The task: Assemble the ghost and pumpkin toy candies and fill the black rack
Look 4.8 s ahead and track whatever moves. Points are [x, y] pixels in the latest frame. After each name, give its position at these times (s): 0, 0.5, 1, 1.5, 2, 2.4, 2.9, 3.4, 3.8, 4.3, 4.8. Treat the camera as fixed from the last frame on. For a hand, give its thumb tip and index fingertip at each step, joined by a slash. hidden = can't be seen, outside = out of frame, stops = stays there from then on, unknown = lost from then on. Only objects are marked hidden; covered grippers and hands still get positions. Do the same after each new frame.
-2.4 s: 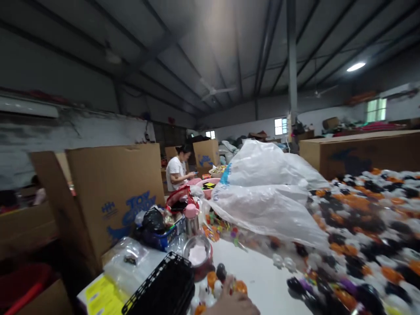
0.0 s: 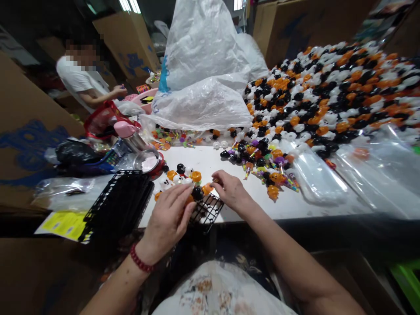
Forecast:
black plastic grid rack: [198, 205] [197, 204] [200, 202] [199, 203] [197, 207] [196, 206] [194, 206] [195, 205] [187, 201] [187, 201] [194, 195]
orange pumpkin toy candy: [207, 188] hidden hidden hidden hidden hidden hidden hidden [192, 168] stops
black toy candy with orange collar: hidden hidden hidden [257, 166] [226, 177] [210, 183] [204, 185] [201, 180] [198, 175] stops
black round-headed toy candy: hidden hidden hidden hidden hidden hidden hidden hidden hidden [242, 167] [230, 187]
left hand: [191, 205]/[197, 189] [199, 195]/[205, 178] [202, 195]/[204, 183] [202, 196]/[205, 183] [202, 195]/[205, 182] [202, 194]/[205, 182] [204, 194]/[209, 180] [205, 190]/[208, 182] [210, 220]/[219, 203] [206, 226]/[205, 208] [213, 215]/[210, 200]
right hand: [214, 183]/[211, 178] [203, 181]/[198, 178] [210, 179]/[208, 180] [253, 172]/[253, 169] [215, 188]/[217, 188] [206, 190]/[206, 189] [206, 192]/[202, 192] [207, 191]/[204, 191] [219, 179]/[221, 175] [240, 167]/[241, 170] [219, 199]/[221, 197]

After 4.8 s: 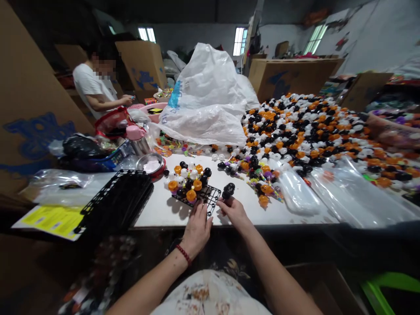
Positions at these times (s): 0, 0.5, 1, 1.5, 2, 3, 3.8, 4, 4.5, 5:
black round-headed toy candy: [228, 190] [215, 196] [205, 196] [201, 199] stops
orange pumpkin toy candy: hidden hidden hidden [266, 186] [267, 187] [226, 189] [208, 189] stops
orange pumpkin toy candy with black collar: [264, 201] [264, 201] [264, 201] [264, 201] [264, 201] [264, 201] [264, 201] [264, 201] [258, 204] [251, 208]
left hand: [210, 217]/[208, 203] [201, 223]/[203, 212] [200, 224]/[203, 212] [198, 221]/[201, 212] [201, 228]/[207, 216] [208, 219]/[212, 209] [208, 198]/[212, 181] [210, 197]/[214, 183] [217, 209]/[224, 193] [233, 213]/[238, 201]
right hand: [217, 201]/[219, 201] [203, 205]/[205, 203] [204, 207]/[201, 203] [213, 205]/[212, 195] [262, 189]/[260, 181] [215, 201]/[215, 200] [207, 198]/[204, 198] [206, 198]/[204, 198] [257, 196]/[258, 188] [248, 209]/[250, 196]

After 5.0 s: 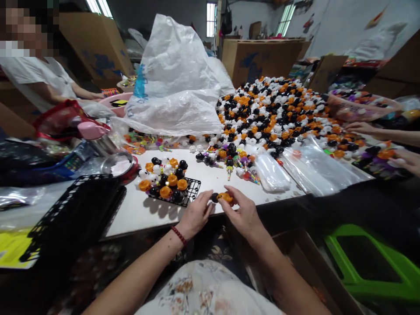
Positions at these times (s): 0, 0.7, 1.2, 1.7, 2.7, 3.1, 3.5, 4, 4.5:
orange pumpkin toy candy with black collar: [226, 198] [209, 187] [196, 169] [188, 177] hidden hidden hidden hidden hidden
black witch toy candy with yellow collar: hidden hidden hidden hidden [224, 165] [213, 169] [208, 171] [192, 169] [192, 170]
left hand: [211, 205]/[215, 193] [203, 211]/[202, 209] [184, 186]/[190, 176] [187, 183]/[190, 171] [193, 186]/[194, 176] [191, 183]/[192, 171] [190, 181]/[191, 171] [189, 179]/[190, 169] [188, 175]/[190, 167]
right hand: [223, 200]/[224, 187] [200, 202]/[203, 201] [189, 181]/[189, 179] [188, 187]/[185, 186] [226, 179]/[225, 175] [213, 186]/[210, 185] [200, 184]/[202, 183] [193, 179]/[189, 176] [193, 180]/[190, 178]

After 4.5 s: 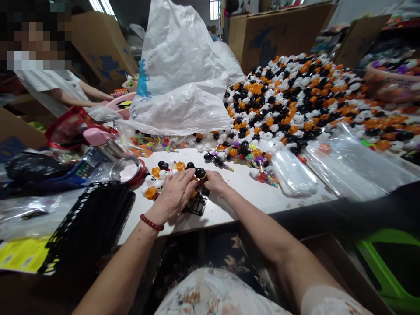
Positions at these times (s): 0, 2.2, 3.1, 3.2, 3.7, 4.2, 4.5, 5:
black plastic grid rack: [184, 199] [179, 191] stops
black witch toy candy with yellow collar: [200, 173] [189, 167] stops
black witch toy candy: hidden hidden [214, 164] [212, 167] [211, 185] [215, 190] [203, 188] [202, 192]
left hand: [195, 182]/[197, 172] [214, 209]/[207, 198] [214, 211]/[209, 197] [212, 211]/[208, 197] [207, 212]/[209, 207] [200, 216]/[201, 209] [200, 216]/[203, 207] [198, 219]/[202, 212]
right hand: [202, 183]/[199, 180] [235, 188]/[237, 179] [219, 171]/[217, 172] [218, 178]/[216, 181] [206, 205]/[208, 200] [202, 203]/[204, 200] [198, 202]/[199, 199] [200, 203]/[200, 201]

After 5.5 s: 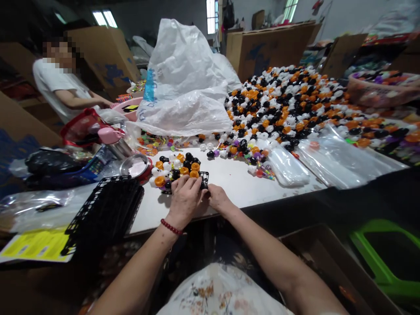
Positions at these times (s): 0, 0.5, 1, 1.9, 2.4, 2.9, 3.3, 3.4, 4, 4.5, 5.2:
white ghost toy candy with red collar: [252, 170] [252, 170] [252, 170] [252, 170] [253, 169] [220, 180] [218, 183] [222, 180] [203, 176] hidden hidden
left hand: [204, 190]/[204, 178] [204, 187]/[207, 181] [191, 192]/[194, 176] [201, 189]/[202, 177] [201, 188]/[201, 176] [201, 189]/[202, 179] [202, 190]/[203, 180] [202, 189]/[203, 180] [202, 190]/[204, 179] [209, 184]/[211, 171] [208, 185]/[209, 172]
right hand: [206, 195]/[203, 194] [202, 194]/[200, 193] [200, 197]/[203, 196] [203, 195]/[201, 194] [267, 175]/[265, 174] [233, 186]/[231, 184] [224, 188]/[224, 187] [220, 188]/[221, 186] [207, 186]/[202, 184] [229, 169]/[231, 167] [236, 170]/[236, 174]

